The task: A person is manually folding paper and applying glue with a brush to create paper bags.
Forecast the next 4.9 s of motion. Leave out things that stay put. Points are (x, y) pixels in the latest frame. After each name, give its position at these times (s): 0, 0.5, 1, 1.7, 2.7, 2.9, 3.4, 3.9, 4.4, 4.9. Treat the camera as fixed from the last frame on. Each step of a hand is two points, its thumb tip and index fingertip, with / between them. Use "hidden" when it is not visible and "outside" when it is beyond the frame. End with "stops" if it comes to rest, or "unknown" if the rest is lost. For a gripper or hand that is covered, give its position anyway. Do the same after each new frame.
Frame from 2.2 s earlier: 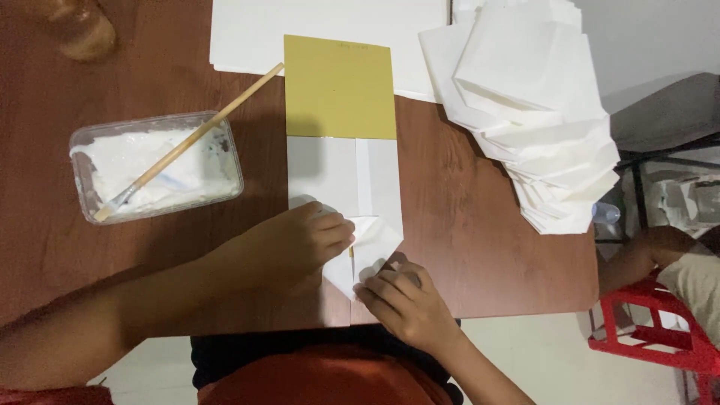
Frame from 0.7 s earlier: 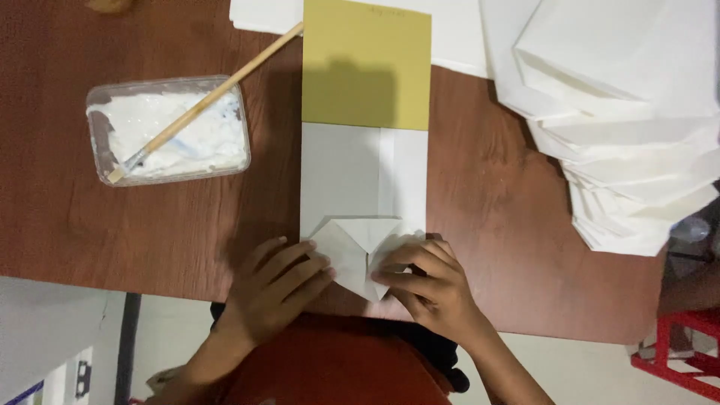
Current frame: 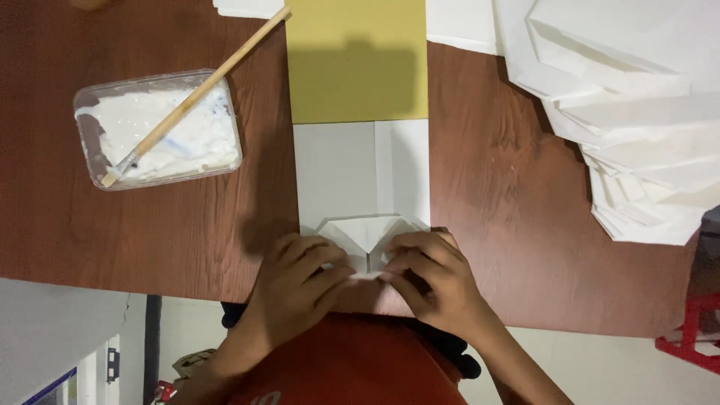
white folded paper bag: (362, 197) (360, 205) (357, 211) (356, 215) (359, 220) (363, 226) (359, 232) (350, 260) (332, 272) (319, 257)
left hand: (356, 276)/(350, 271) (354, 262)/(353, 260) (358, 252)/(350, 256) (363, 243)/(337, 237) (357, 242)/(338, 232) (358, 240)/(342, 232) (355, 247)/(341, 235) (342, 251)/(342, 246) (335, 305)/(340, 255) (325, 314)/(343, 263)
right hand: (384, 271)/(389, 271) (379, 262)/(387, 265) (375, 253)/(382, 255) (367, 273)/(389, 241) (372, 259)/(383, 231) (372, 262)/(385, 233) (386, 248)/(388, 224) (349, 359)/(358, 331) (327, 372)/(330, 340) (361, 277)/(358, 251)

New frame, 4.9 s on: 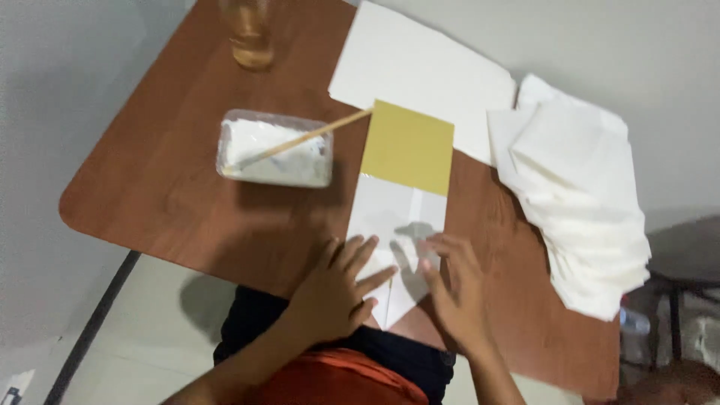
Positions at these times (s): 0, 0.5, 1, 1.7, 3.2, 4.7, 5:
white folded paper bag: (394, 245) (379, 233) (374, 210) (374, 210) (447, 224) (406, 193) (407, 194)
wooden glue brush: (299, 141) (314, 135) (375, 141) (364, 164) hidden (461, 302) (476, 301)
left hand: (378, 301)/(394, 265) (377, 300)/(398, 257) (299, 185)/(213, 122) (304, 182)/(237, 122) (437, 220)/(400, 145) (425, 228)/(436, 181) (423, 228)/(435, 181)
right hand: (427, 259)/(421, 246) (348, 92)/(332, 111) (397, 130)/(389, 132) (384, 145)/(374, 152) (704, 93)/(668, 130) (497, 303)/(509, 302) (530, 304)/(528, 295)

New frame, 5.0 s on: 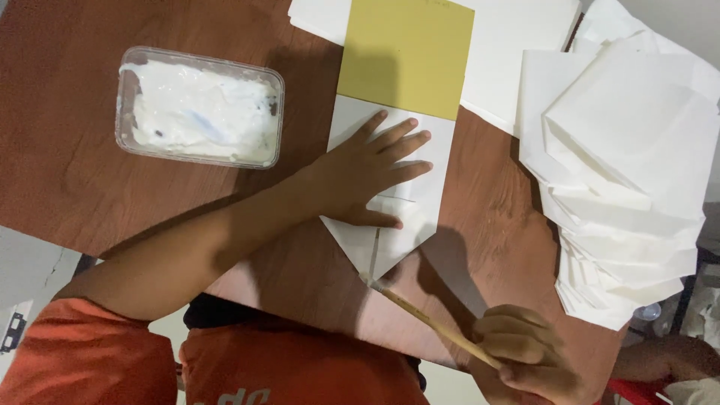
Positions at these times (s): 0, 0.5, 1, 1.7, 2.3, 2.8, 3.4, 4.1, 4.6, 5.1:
wooden glue brush: (450, 333) (455, 333) (462, 337) (445, 345) (462, 344) (541, 325) (468, 348) (474, 344) (487, 345) (483, 348)
right hand: (509, 384)/(511, 368) (523, 385)/(513, 367) (509, 377)/(523, 375) (474, 357)/(492, 379) (485, 371)/(519, 381) (579, 320)/(577, 344) (475, 356)/(490, 364) (494, 375)/(510, 372) (527, 379)/(515, 365) (488, 343)/(494, 356)

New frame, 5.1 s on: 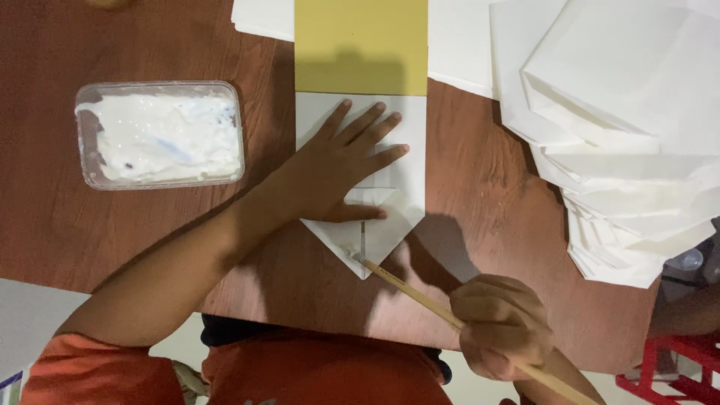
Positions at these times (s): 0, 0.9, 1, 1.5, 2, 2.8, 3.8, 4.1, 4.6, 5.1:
wooden glue brush: (470, 331) (463, 335) (464, 334) (468, 336) (481, 330) (508, 339) (492, 332) (500, 331) (550, 250) (373, 114)
left hand: (391, 219)/(403, 150) (385, 217)/(401, 150) (385, 216)/(401, 150) (385, 218)/(401, 151) (387, 202)/(404, 150) (390, 202)/(407, 149) (392, 200)/(409, 149) (391, 201)/(408, 150) (369, 193)/(407, 152) (371, 218)/(396, 164)
right hand: (476, 325)/(483, 338) (492, 353)/(498, 357) (476, 334)/(509, 364) (483, 350)/(503, 363) (487, 337)/(508, 351) (548, 364)/(521, 345) (501, 315)/(513, 335) (523, 347)/(525, 349) (648, 258)/(603, 252) (422, 85)/(429, 99)

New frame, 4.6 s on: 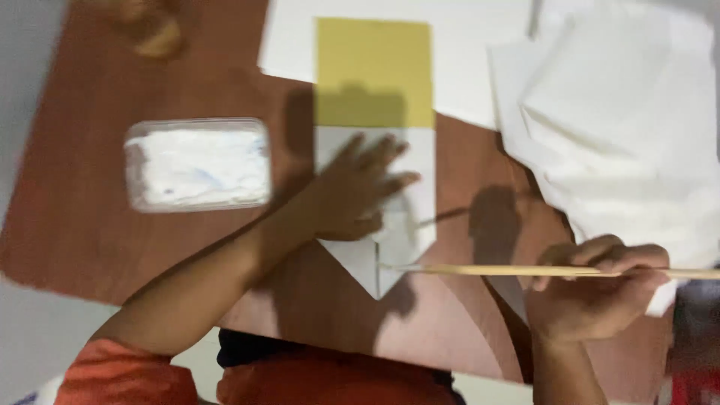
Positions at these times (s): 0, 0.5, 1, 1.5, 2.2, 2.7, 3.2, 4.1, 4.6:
white folded paper bag: (375, 202) (369, 215) (370, 227) (374, 205) (357, 213) (361, 213) (365, 217) (362, 213) (363, 208)
wooden glue brush: (551, 271) (383, 147) (229, 144) (212, 151) stops
left hand: (380, 218)/(415, 180) (382, 240)/(405, 190) (375, 242)/(379, 210) (379, 243)/(401, 189) (376, 250)/(391, 188) (361, 282)/(356, 259) (339, 284)/(336, 281) (351, 262)/(347, 263) (353, 255)/(347, 256)
right hand: (638, 277)/(598, 272) (425, 123)/(432, 135) (219, 111)/(237, 137) (337, 306)/(335, 304) (348, 314)/(367, 320) (371, 300)/(378, 292) (387, 292)/(391, 285) (377, 262)/(384, 263) (377, 255)/(386, 258)

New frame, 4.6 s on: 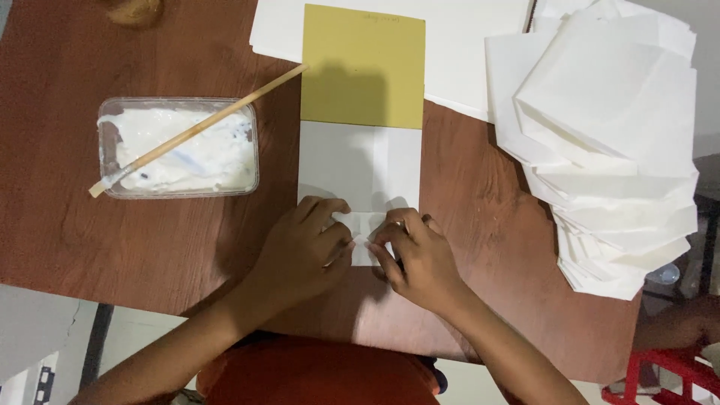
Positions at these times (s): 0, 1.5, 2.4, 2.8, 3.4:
white folded paper bag: (359, 195) (355, 190) (356, 191) (361, 201) (387, 316)
yellow card template: (363, 66) (363, 66) (363, 66) (365, 69) (366, 180)
left hand: (349, 242)/(342, 243) (353, 228)/(354, 206) (339, 251)/(334, 233) (345, 290)/(355, 244) (373, 399)/(380, 396)
right hand: (372, 242)/(381, 246) (350, 235)/(373, 203) (365, 272)/(373, 269) (411, 265)/(412, 266) (392, 391)/outside

